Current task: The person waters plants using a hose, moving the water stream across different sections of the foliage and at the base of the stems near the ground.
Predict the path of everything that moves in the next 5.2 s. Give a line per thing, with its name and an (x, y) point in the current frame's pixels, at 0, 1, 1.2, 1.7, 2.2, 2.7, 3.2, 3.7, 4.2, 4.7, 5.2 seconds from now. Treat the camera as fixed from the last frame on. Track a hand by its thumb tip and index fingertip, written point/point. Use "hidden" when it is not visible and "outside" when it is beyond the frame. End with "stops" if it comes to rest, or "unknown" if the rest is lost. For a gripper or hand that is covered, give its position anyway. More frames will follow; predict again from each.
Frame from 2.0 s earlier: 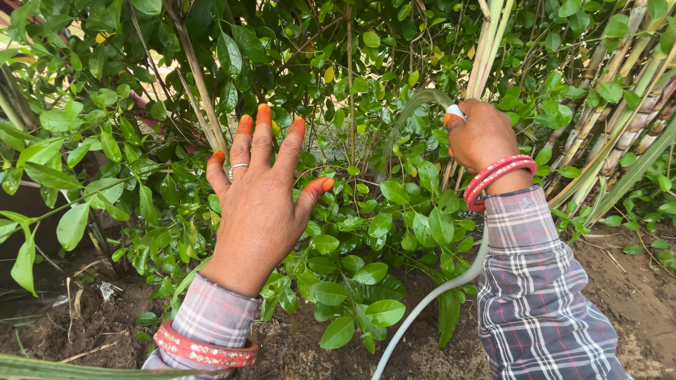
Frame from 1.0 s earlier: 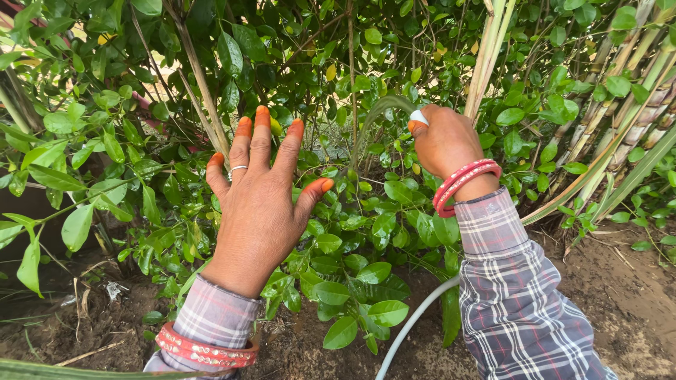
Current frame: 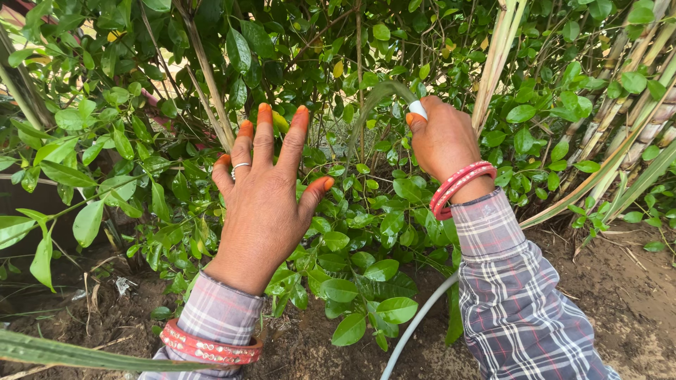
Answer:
light gray garden hose: (436, 294) (435, 296) (434, 296) (431, 296) (433, 296) (432, 296) (429, 299) (370, 215) (334, 222) (304, 234) (294, 239)
left hand: (327, 184)/(301, 109) (330, 184)/(303, 113) (329, 185)/(303, 116) (330, 186)/(303, 116) (328, 183)/(302, 115) (325, 184)/(300, 116) (328, 185)/(305, 130) (281, 182)/(268, 146) (214, 182)/(208, 139) (181, 191)/(176, 146) (162, 188)/(158, 147)
right hand: (411, 116)/(421, 110) (407, 123)/(414, 114) (405, 123)/(413, 115) (401, 125)/(409, 112) (400, 126)/(408, 117) (400, 125)/(410, 120) (389, 125)/(395, 120) (320, 149)/(308, 140) (277, 160)/(273, 140) (241, 176)/(237, 155) (235, 173)/(234, 145)

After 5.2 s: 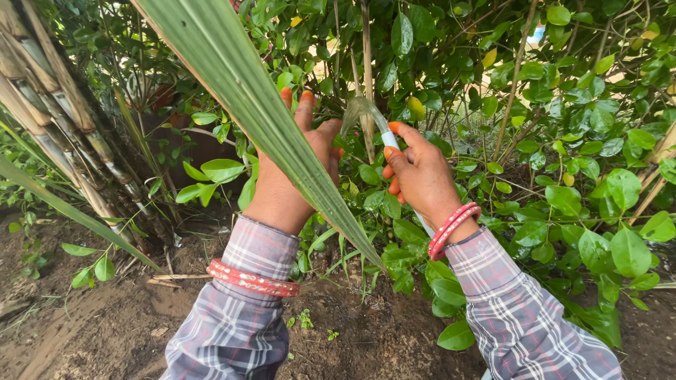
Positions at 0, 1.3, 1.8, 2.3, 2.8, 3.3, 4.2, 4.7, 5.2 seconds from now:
light gray garden hose: (426, 225) (283, 179) (239, 146) (274, 266) (239, 285) (257, 306) (282, 281) (293, 275) (296, 274)
left hand: (330, 153)/(335, 118) (189, 168)/(196, 117) (160, 210)/(140, 174) (156, 220)/(131, 187) (135, 205)/(116, 171) (126, 207)/(125, 172) (179, 190)/(159, 159) (132, 209)/(124, 178) (128, 211)/(119, 178)
right hand: (387, 152)/(388, 127) (280, 190)/(281, 166) (235, 151)/(242, 144) (175, 139)/(187, 156) (181, 157)/(188, 184) (235, 202)/(236, 226) (241, 162)/(252, 189) (238, 162)/(253, 186) (237, 172)/(256, 193)

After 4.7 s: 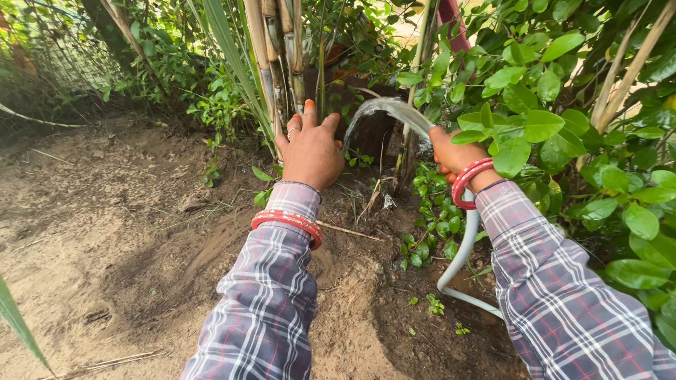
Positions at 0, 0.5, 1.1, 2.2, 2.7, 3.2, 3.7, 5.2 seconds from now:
light gray garden hose: (462, 256) (464, 258) (468, 258) (475, 256) (474, 258) (482, 256) (475, 253) (474, 253)

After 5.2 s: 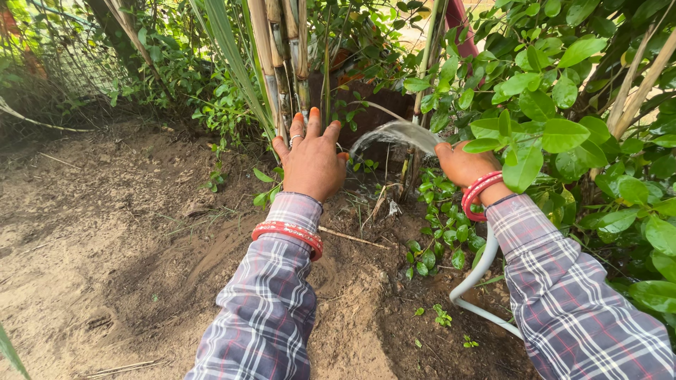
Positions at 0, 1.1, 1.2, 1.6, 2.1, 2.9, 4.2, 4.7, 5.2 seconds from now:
light gray garden hose: (483, 265) (481, 262) (481, 262) (476, 262) (471, 262) stops
left hand: (343, 160)/(336, 122) (338, 159)/(332, 123) (336, 158)/(330, 124) (324, 158)/(315, 126) (305, 157)/(303, 129) (284, 153)/(284, 124) (287, 157)/(298, 123) (294, 156)/(302, 124) (292, 159)/(299, 124)
right hand: (439, 143)/(457, 158) (448, 133)/(460, 162) (445, 126)/(458, 149) (440, 131)/(452, 162) (430, 133)/(443, 157) (428, 135)/(438, 157) (434, 129)/(446, 152) stops

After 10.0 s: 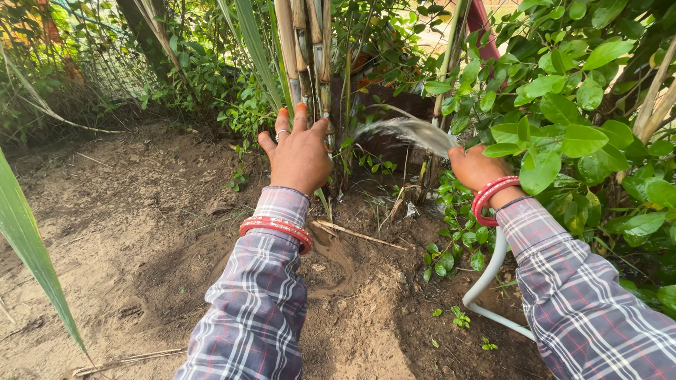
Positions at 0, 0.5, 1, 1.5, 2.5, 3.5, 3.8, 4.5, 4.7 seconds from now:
left hand: (316, 153)/(324, 122) (339, 150)/(350, 122) (355, 157)/(366, 125) (358, 161)/(370, 129) (356, 165)/(371, 131) (380, 178)/(395, 147) (380, 181)/(396, 147) (374, 180)/(395, 150) (373, 180)/(393, 151)
right hand: (457, 147)/(473, 162) (459, 152)/(471, 169) (457, 155)/(467, 172) (459, 155)/(468, 172) (463, 159)/(472, 174) (450, 163)/(463, 180) (449, 165)/(462, 183) (452, 169)/(465, 188) (452, 171)/(465, 191)

